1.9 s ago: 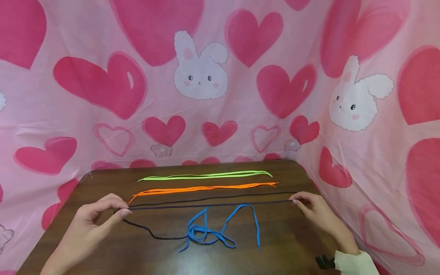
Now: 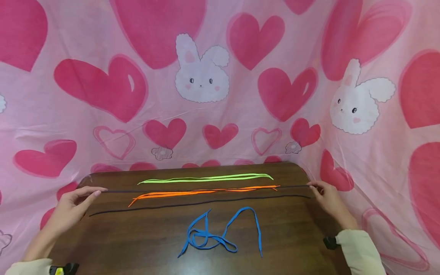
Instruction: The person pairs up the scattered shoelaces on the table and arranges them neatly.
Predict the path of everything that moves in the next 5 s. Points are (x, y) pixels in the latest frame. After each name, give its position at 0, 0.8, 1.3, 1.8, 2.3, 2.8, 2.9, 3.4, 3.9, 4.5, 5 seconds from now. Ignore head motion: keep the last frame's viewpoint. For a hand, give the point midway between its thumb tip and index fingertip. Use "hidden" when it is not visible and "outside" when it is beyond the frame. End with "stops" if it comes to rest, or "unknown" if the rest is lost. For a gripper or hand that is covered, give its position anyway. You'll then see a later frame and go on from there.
black shoelace: (205, 189) (203, 193) (205, 198) (205, 200) (204, 204) (203, 205) (203, 205) (203, 202) (204, 201) stops
left hand: (99, 193) (92, 199) (92, 204) (83, 207) (81, 215) (83, 222) (83, 222) (84, 221) (89, 218) (87, 216) (147, 205)
right hand: (312, 188) (310, 190) (311, 196) (314, 200) (316, 204) (318, 202) (318, 202) (318, 202) (319, 201) (319, 197) (273, 195)

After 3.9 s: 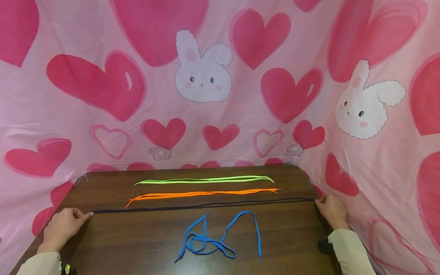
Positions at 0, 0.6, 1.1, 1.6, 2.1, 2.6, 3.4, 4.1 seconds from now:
blue shoelace: (222, 240) (222, 240) (222, 240) (222, 240) (225, 242) (217, 246) (216, 227) (212, 219)
left hand: (84, 220) (81, 218) (144, 209) (187, 212) (204, 226) (213, 229) (214, 235) (213, 225)
right hand: (321, 206) (321, 202) (274, 200) (234, 229) (228, 242) (220, 243) (222, 231) (233, 225)

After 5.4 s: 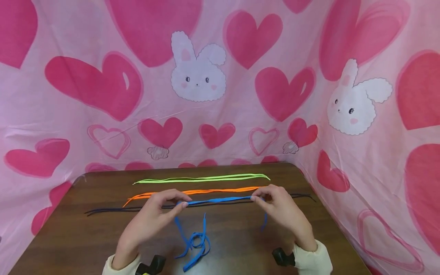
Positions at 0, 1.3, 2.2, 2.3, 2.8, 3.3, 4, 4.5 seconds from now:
blue shoelace: (213, 201) (215, 187) (211, 190) (210, 191) (205, 199) (201, 205) (202, 208) (203, 210)
left hand: (189, 206) (168, 194) (148, 193) (145, 194) (131, 200) (125, 207) (119, 212) (121, 219)
right hand: (252, 203) (274, 186) (274, 190) (274, 190) (272, 197) (271, 202) (273, 204) (277, 207)

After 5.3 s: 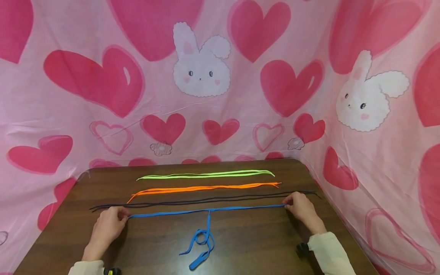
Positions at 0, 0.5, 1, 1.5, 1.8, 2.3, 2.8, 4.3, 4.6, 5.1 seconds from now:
blue shoelace: (207, 244) (207, 244) (207, 244) (207, 244) (207, 244) (207, 244) (207, 242) (206, 237) (202, 237) (189, 236)
left hand: (124, 219) (127, 217) (127, 219) (126, 220) (131, 218) (179, 233) (194, 234) (210, 221) (205, 231) (204, 225)
right hand: (287, 208) (286, 207) (288, 208) (288, 208) (288, 207) (238, 216) (205, 238) (208, 230) (207, 231) (214, 227)

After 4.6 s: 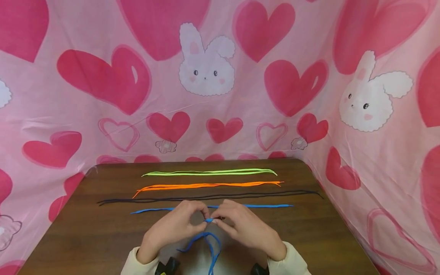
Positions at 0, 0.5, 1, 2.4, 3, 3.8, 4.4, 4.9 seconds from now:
blue shoelace: (205, 231) (192, 231) (190, 225) (192, 213) (197, 209) (200, 206) (207, 201) (211, 200)
left hand: (208, 226) (207, 220) (203, 212) (200, 213) (200, 213) (187, 209) (180, 205) (170, 204)
right hand: (210, 226) (217, 222) (224, 214) (232, 218) (236, 215) (252, 213) (273, 205) (280, 203)

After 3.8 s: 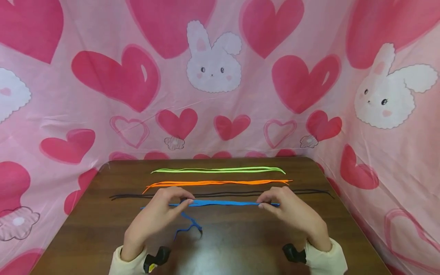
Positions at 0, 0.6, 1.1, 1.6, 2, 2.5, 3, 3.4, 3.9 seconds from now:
blue shoelace: (206, 202) (214, 198) (217, 196) (219, 199) (219, 203) (217, 209) stops
left hand: (193, 205) (187, 201) (177, 200) (157, 203) (143, 206) (135, 211) (130, 213) (130, 217) (133, 214)
right hand: (258, 210) (280, 204) (287, 202) (291, 203) (297, 205) (304, 213) stops

